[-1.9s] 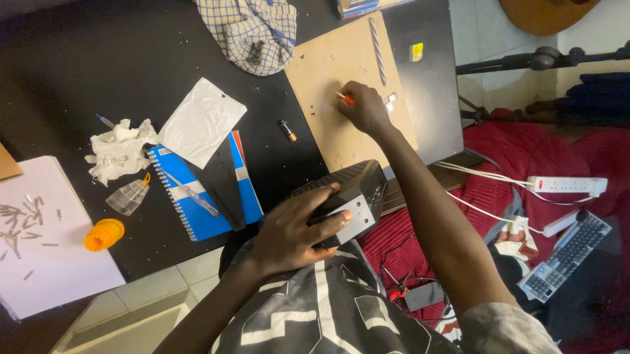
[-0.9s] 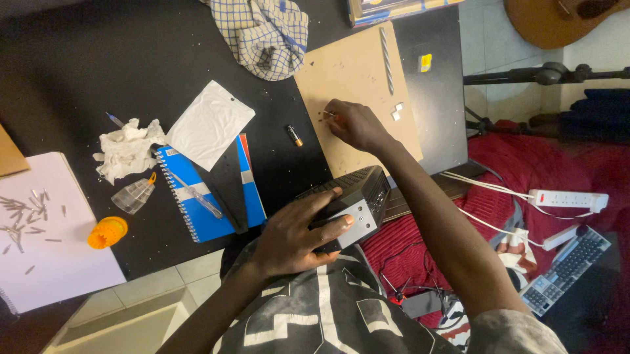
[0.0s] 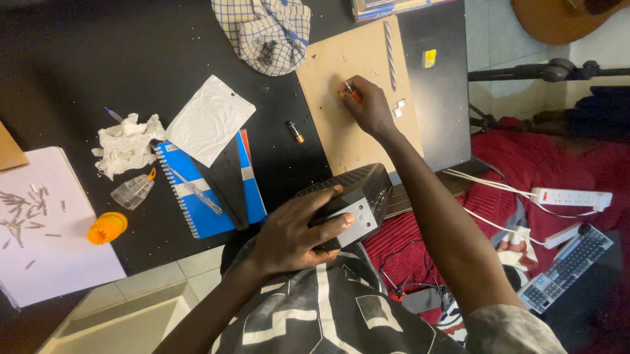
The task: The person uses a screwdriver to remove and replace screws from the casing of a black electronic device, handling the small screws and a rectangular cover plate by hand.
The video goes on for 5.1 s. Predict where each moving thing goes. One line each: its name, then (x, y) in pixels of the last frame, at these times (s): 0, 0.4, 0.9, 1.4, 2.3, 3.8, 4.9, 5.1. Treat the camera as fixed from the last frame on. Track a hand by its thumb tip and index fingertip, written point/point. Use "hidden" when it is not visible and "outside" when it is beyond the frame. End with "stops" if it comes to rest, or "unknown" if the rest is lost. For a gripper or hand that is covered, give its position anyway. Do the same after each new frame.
orange-handled screwdriver: (354, 95) (328, 112) (324, 115) (417, 170) (414, 209) (385, 224) stops
left hand: (337, 258)/(349, 219) (339, 255)/(348, 218) (338, 253)/(346, 216) (334, 247)/(343, 210) (329, 243)/(345, 211) (334, 238)/(347, 209) (341, 236)/(320, 181) (344, 235)/(319, 178)
right hand: (344, 95)/(344, 92) (319, 117)/(316, 108) (313, 119)/(313, 111) (419, 149)/(420, 147) (407, 207)/(407, 202) (369, 227)/(375, 213) (371, 219)/(378, 209) (373, 221)/(379, 210)

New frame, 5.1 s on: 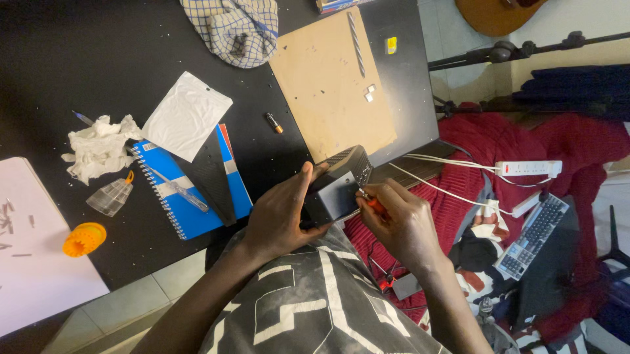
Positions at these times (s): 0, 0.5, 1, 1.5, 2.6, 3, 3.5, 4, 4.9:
orange-handled screwdriver: (374, 205) (378, 203) (400, 197) (393, 204) (387, 202) (382, 204) (385, 205) (385, 200) (398, 195)
left hand: (334, 222)/(306, 165) (330, 223)/(309, 165) (332, 223)/(309, 167) (332, 223)/(314, 167) (333, 225)/(319, 170) (332, 227)/(322, 168) (333, 223)/(325, 169) (337, 225)/(323, 167) (337, 225)/(328, 168)
right hand: (362, 205)/(367, 193) (362, 205)/(365, 192) (388, 202)/(389, 171) (396, 217)/(389, 196) (389, 214)/(384, 194) (378, 212)/(389, 203) (395, 215)/(399, 205) (381, 203)/(400, 201) (395, 203)/(416, 195)

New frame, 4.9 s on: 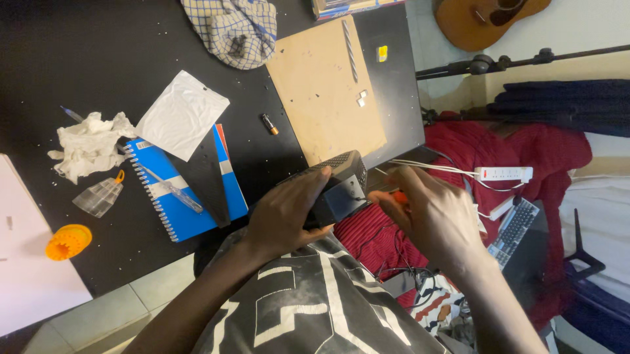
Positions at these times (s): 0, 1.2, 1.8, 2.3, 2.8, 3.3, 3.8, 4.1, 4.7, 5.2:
right hand: (388, 206)/(408, 198) (381, 210)/(391, 194) (388, 205)/(411, 200) (386, 206)/(405, 196) (379, 206)/(394, 181) (379, 212)/(391, 193) (375, 216)/(392, 187) (383, 202)/(405, 194) (388, 200)/(400, 197) (380, 200)/(397, 191)

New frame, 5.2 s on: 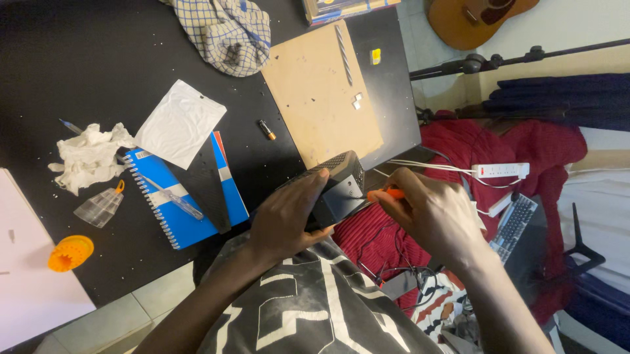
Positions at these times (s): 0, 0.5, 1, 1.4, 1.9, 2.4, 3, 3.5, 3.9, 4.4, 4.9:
orange-handled screwdriver: (385, 195) (380, 199) (381, 198) (385, 193) (377, 197) (381, 196) (372, 184) (366, 186) (359, 193) (362, 194) (369, 195)
left hand: (333, 229)/(322, 170) (333, 228)/(323, 171) (330, 229)/(320, 171) (330, 231)/(322, 172) (332, 229)/(322, 171) (329, 221)/(312, 167) (329, 221)/(311, 167) (326, 225)/(312, 167) (328, 235)/(319, 172) (329, 237)/(321, 175) (322, 228)/(309, 183)
right hand: (377, 200)/(393, 190) (373, 213)/(380, 195) (378, 208)/(391, 180) (368, 200)/(391, 192) (375, 212)/(380, 195) (374, 199)/(397, 195) (368, 191)/(373, 175) (365, 196)/(371, 179) (359, 202)/(368, 183) (360, 194)/(371, 195) (365, 208)/(367, 196)

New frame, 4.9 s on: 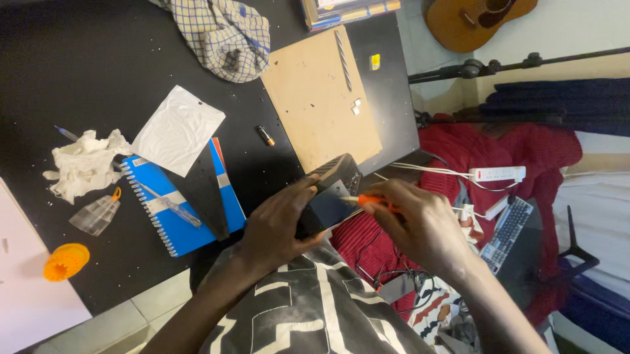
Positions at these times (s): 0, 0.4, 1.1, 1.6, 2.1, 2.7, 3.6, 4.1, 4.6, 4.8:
black electronic device with cover plate: (321, 195) (320, 203) (319, 203) (319, 204) (316, 204) (316, 207) (315, 206) (335, 200) (335, 194) (338, 195)
orange-handled screwdriver: (371, 201) (352, 163) (335, 168) (338, 168) (337, 168) (343, 171) (350, 163) (365, 155) stops
left hand: (325, 232)/(311, 189) (317, 244)/(325, 199) (331, 239)/(323, 190) (333, 240)/(322, 193) (330, 239)/(319, 189) (327, 245)/(312, 188) (271, 125)/(269, 108) (263, 99)/(260, 85) (243, 66)/(248, 51) (253, 89)/(257, 72)
right hand: (367, 214)/(368, 202) (365, 167)/(351, 161) (346, 167)/(333, 170) (348, 166)/(334, 170) (346, 167)/(333, 171) (354, 169)/(340, 171) (360, 159)/(346, 164) (375, 149)/(359, 156) (374, 143)/(360, 152) (374, 142)/(359, 154)

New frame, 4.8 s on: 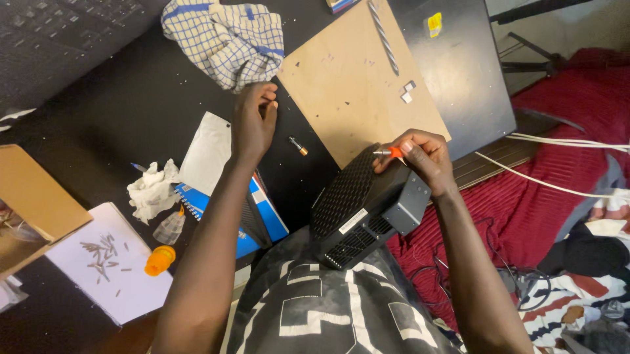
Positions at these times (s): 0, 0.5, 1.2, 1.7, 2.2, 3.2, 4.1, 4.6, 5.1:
orange-handled screwdriver: (396, 152) (394, 146) (413, 135) (426, 145) (425, 144) (433, 155) (433, 160) stops
blue and white checkered cloth: (226, 42) (226, 42) (226, 42) (212, 24) (215, 31) stops
left hand: (274, 102)/(274, 85) (287, 108)/(282, 102) (283, 143)/(279, 138) (260, 71)/(256, 38) (268, 79)/(265, 72) (261, 157)/(255, 152) (285, 186)/(283, 182) (280, 185)/(276, 180) (280, 183)/(276, 177)
right hand: (404, 142)/(391, 155) (403, 136)/(388, 146) (427, 132)/(410, 134) (440, 145)/(423, 145) (439, 143)/(421, 144) (445, 156)/(432, 155) (443, 161)/(430, 160) (440, 166)/(440, 148) (434, 171)/(433, 151)

